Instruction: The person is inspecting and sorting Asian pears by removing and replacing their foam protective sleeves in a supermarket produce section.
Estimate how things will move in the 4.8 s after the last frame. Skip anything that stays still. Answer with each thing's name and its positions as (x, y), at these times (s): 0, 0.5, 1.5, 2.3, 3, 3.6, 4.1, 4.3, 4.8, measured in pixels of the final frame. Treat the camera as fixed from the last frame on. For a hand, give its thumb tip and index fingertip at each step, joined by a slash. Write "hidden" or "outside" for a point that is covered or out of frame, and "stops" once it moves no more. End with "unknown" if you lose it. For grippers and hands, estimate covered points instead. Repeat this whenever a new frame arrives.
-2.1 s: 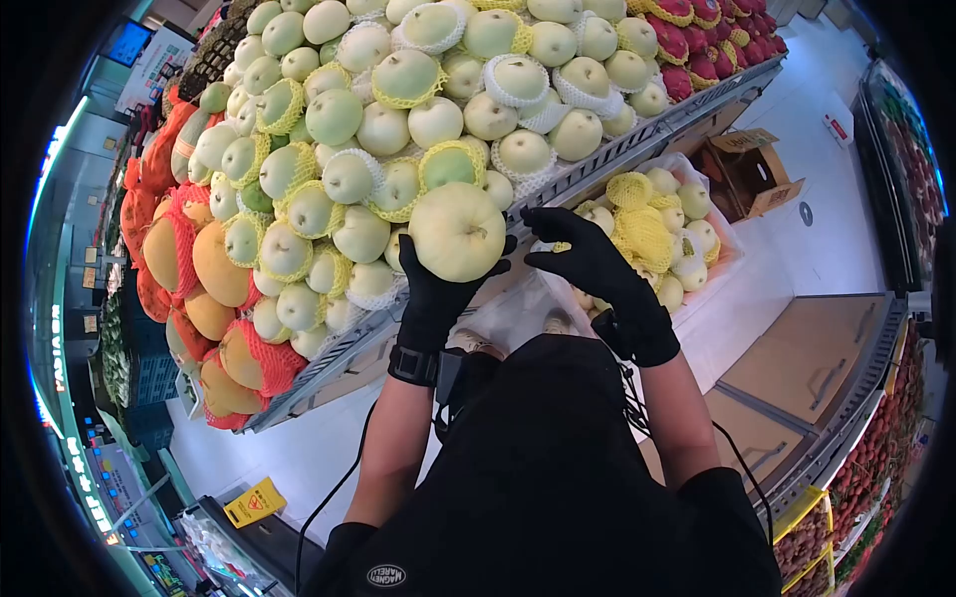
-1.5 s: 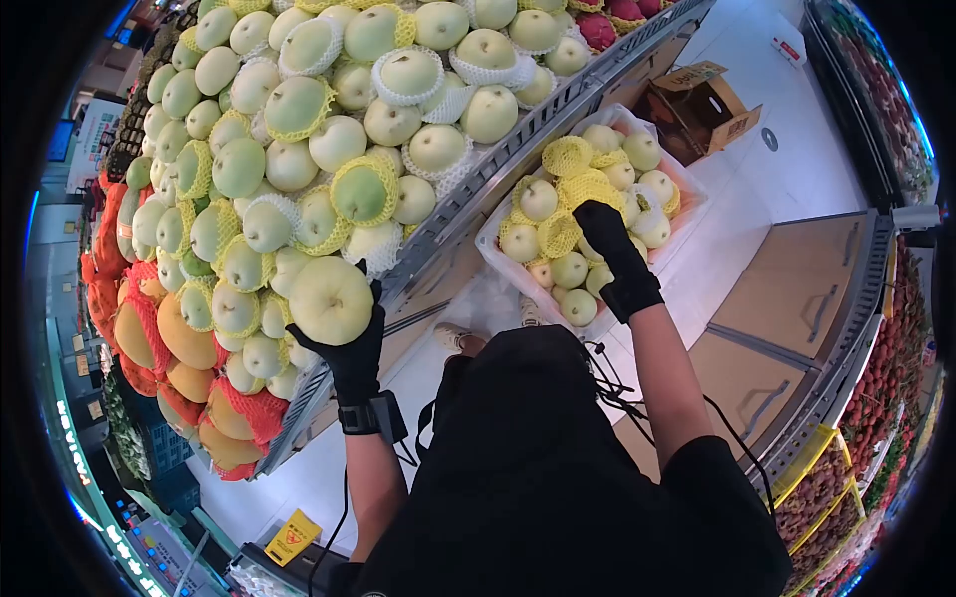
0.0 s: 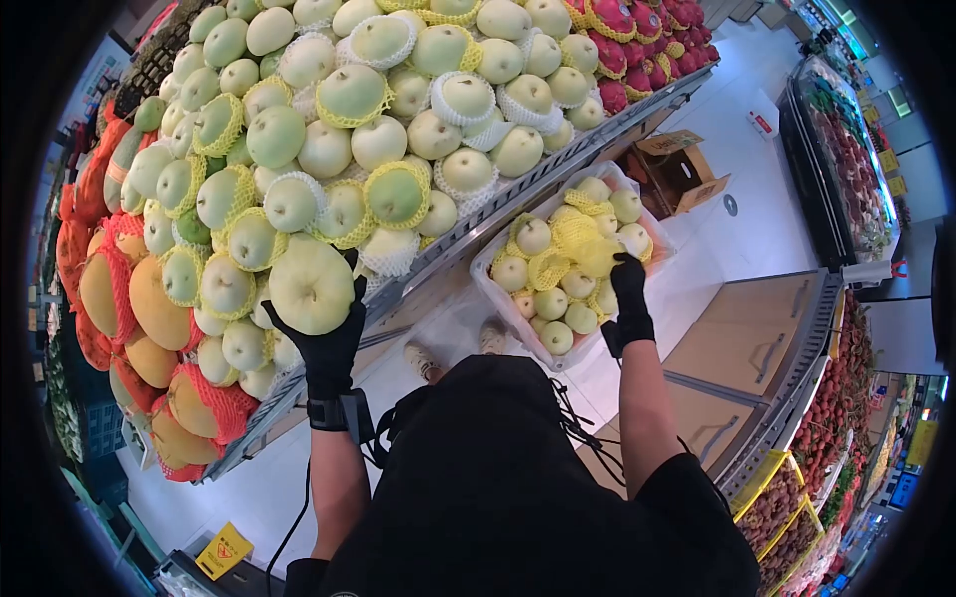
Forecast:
large pale green round fruit: (312, 287) (319, 304) (322, 282) (324, 279) (337, 290) (286, 288) (207, 326) (199, 338) (216, 318)
yellow foam net sleeve: (599, 254) (599, 254) (602, 227) (612, 217) (596, 210) (569, 178) (373, 212) (322, 228) (204, 243)
left hand: (356, 296)/(292, 266) (359, 297)/(304, 279) (364, 293)/(292, 273) (371, 285)/(304, 263) (382, 301)/(317, 270) (337, 297)/(261, 274) (248, 327)/(204, 304) (226, 345)/(193, 311) (189, 342)/(230, 311)
right hand: (619, 264)/(616, 254) (578, 264)/(578, 251) (618, 243)/(613, 230) (619, 234)/(619, 218) (575, 232)/(573, 218) (588, 184)/(593, 173) (389, 192)/(399, 180) (353, 207)/(349, 198) (232, 241)/(221, 204)

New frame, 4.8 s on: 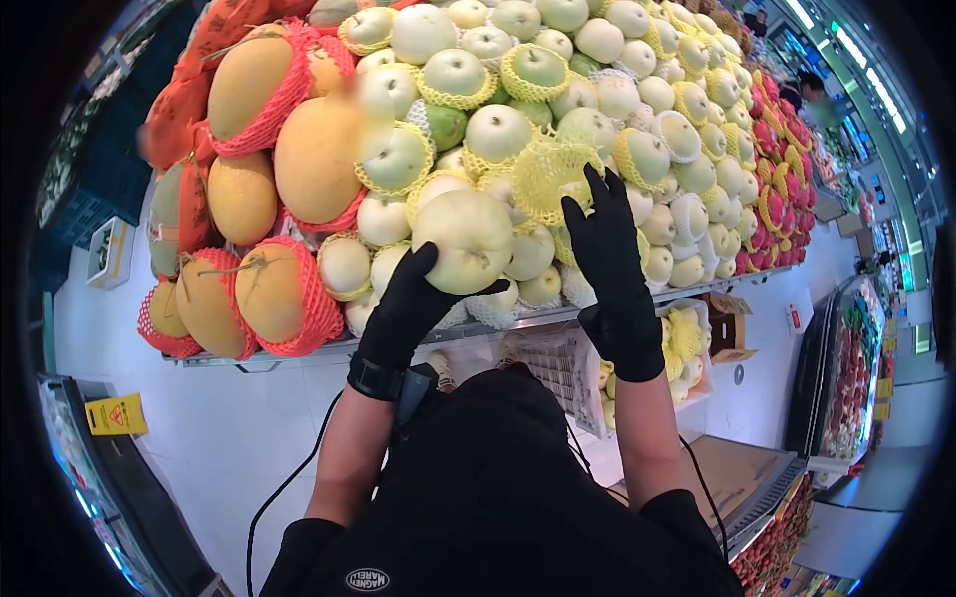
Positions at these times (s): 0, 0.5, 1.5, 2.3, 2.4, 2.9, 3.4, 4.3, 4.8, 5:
large pale green round fruit: (462, 240) (465, 226) (528, 189) (530, 176) (528, 176) (515, 191) (469, 207) (470, 204) (485, 219) (492, 226)
yellow foam net sleeve: (554, 179) (472, 160) (482, 162) (488, 162) (490, 161) (476, 162) (449, 161) (460, 156) (474, 186) (485, 202)
left hand: (397, 235)/(478, 245) (406, 223)/(467, 218) (473, 216)/(468, 194) (473, 220)/(475, 174) (479, 227)/(478, 175) (450, 188)/(432, 157) (452, 223)/(457, 192) (456, 238)/(437, 185) (461, 264)/(422, 179) (438, 245)/(427, 209)
right hand: (572, 201)/(589, 166) (491, 245)/(500, 188) (514, 237)/(547, 163) (498, 208)/(556, 162) (495, 208)/(560, 160) (485, 235)/(554, 158) (478, 258)/(523, 157) (502, 226)/(528, 176) (483, 275)/(523, 171) (485, 282)/(527, 182)

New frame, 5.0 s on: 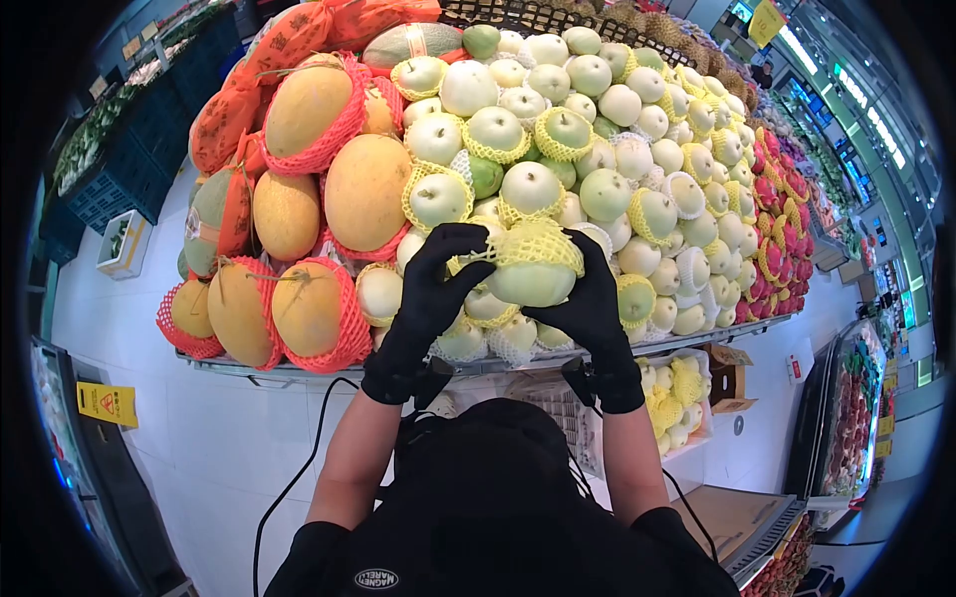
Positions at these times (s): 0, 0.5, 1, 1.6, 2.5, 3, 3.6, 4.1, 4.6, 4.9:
large pale green round fruit: (532, 266) (530, 265) (535, 267) (530, 256) (520, 275) (509, 269) (506, 271) (508, 264) (508, 276) (504, 272)
yellow foam net sleeve: (529, 245) (527, 245) (522, 226) (517, 219) (519, 233) (503, 228) (505, 230) (510, 223) (506, 233) (502, 230)
left hand: (485, 278)/(482, 245) (480, 262)/(467, 233) (488, 263)/(483, 239) (485, 258)/(481, 246) (485, 246)/(493, 231) (490, 252)/(487, 228) (501, 273)/(485, 231) (497, 275)/(472, 224) (496, 277)/(491, 247) (501, 271)/(488, 242)
right hand: (523, 312)/(562, 231) (524, 308)/(560, 228) (543, 276)/(565, 230) (539, 249)/(558, 226) (514, 271)/(541, 226) (542, 248)/(545, 239) (554, 254)/(554, 249) (534, 273)/(549, 240) (555, 255)/(556, 248) (554, 253)/(556, 241)

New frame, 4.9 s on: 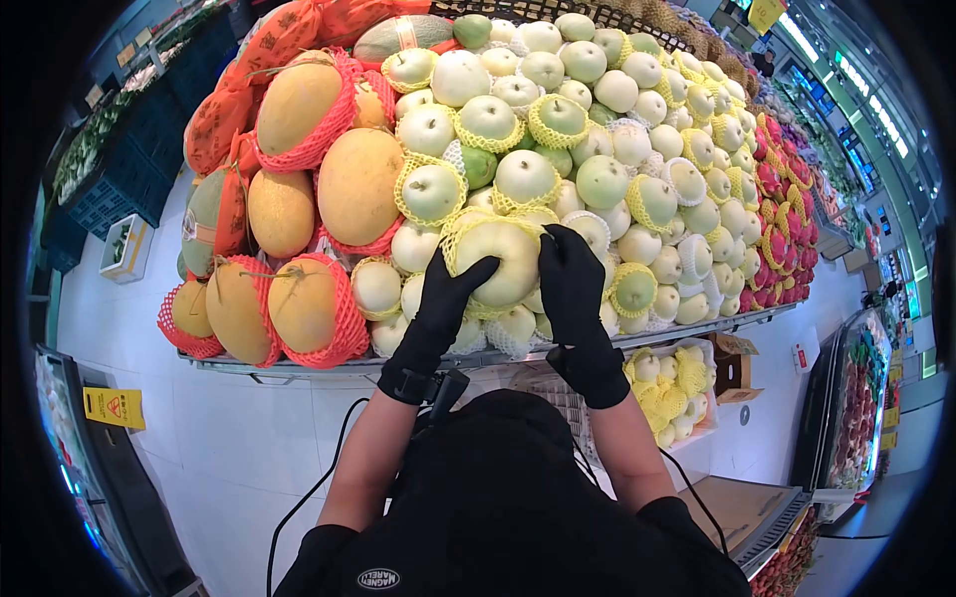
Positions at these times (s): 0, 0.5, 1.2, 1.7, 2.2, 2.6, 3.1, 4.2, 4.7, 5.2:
large pale green round fruit: (496, 263) (503, 250) (511, 269) (506, 275) (518, 246) (525, 253) (561, 221) (590, 113) (524, 43) (511, 50)
yellow foam net sleeve: (493, 219) (501, 209) (504, 227) (500, 234) (513, 206) (532, 217) (577, 205) (606, 118) (540, 44) (525, 53)
left hand: (492, 261)/(479, 232) (498, 259)/(464, 216) (460, 250)/(463, 239) (468, 249)/(465, 235) (473, 268)/(465, 234) (536, 298)/(508, 216) (590, 251)/(552, 192) (629, 146)/(598, 84) (557, 69)/(521, 22) (535, 72)/(506, 29)
right hand: (547, 242)/(549, 230) (528, 256)/(527, 232) (533, 259)/(539, 230) (513, 269)/(528, 229) (547, 236)/(542, 220) (540, 243)/(549, 221) (605, 224)/(608, 228) (664, 166)/(661, 137) (648, 183)/(640, 163) (646, 180)/(636, 164)

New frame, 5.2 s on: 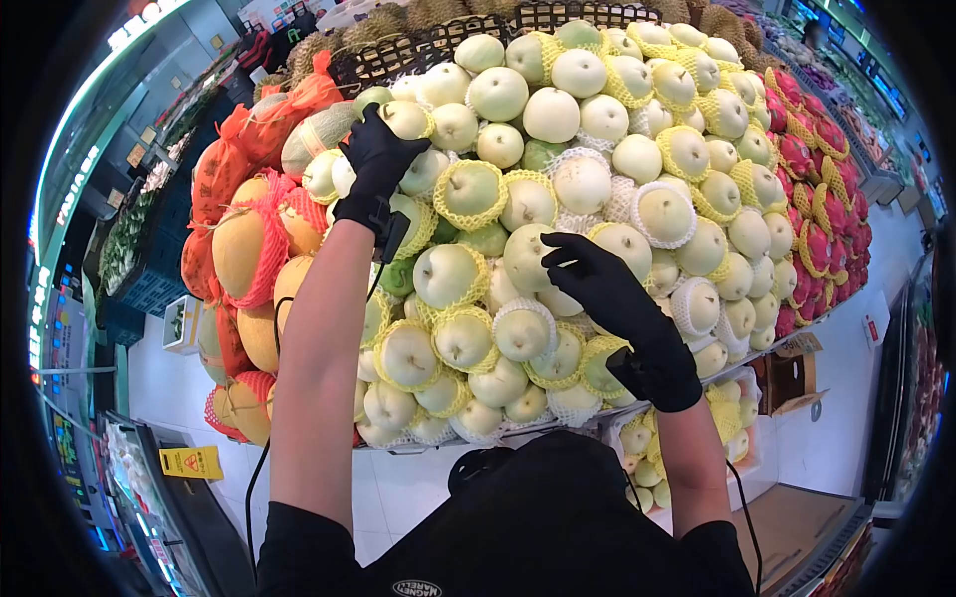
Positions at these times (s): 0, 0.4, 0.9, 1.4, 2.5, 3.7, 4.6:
yellow foam net sleeve: (421, 118) (422, 126) (400, 144) stops
left hand: (426, 145)/(378, 108) (423, 156)/(370, 108) (316, 176)/(304, 182) (333, 348)/(326, 364) (410, 400)/(400, 416) (601, 468)/(593, 485) (616, 490)/(615, 488)
right hand: (552, 273)/(547, 245) (541, 284)/(535, 258) (549, 299)/(563, 301) (547, 365)/(566, 381) (631, 449)/(632, 448) (697, 506)/(698, 511) (704, 472)/(709, 468)

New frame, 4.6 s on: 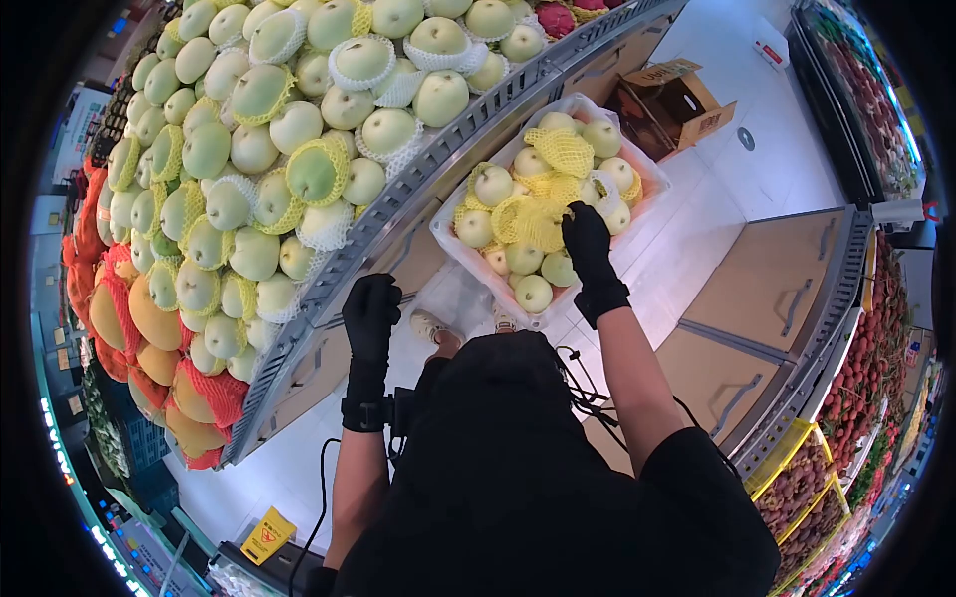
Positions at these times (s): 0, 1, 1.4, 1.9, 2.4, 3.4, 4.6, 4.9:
yellow foam net sleeve: (544, 227) (488, 241) (457, 249) (399, 269) (401, 267) (392, 277) (445, 237) (465, 222)
pale cream round fruit: (493, 185) (493, 185) (493, 185) (493, 185) (493, 185) (490, 183) (550, 183) (562, 190)
left hand: (382, 282)/(390, 280) (471, 261)/(469, 239) (440, 272)/(435, 241) (387, 292)/(375, 266) (385, 289)/(375, 266) (380, 299)/(370, 279) (422, 244)/(418, 228) (444, 230)/(442, 212)
right hand: (564, 218)/(569, 209) (518, 239)/(526, 231) (546, 230)/(541, 227) (596, 256)/(606, 240) (587, 245)/(589, 220) (491, 199)/(501, 175) (553, 177)/(549, 167) (545, 219)/(563, 180)

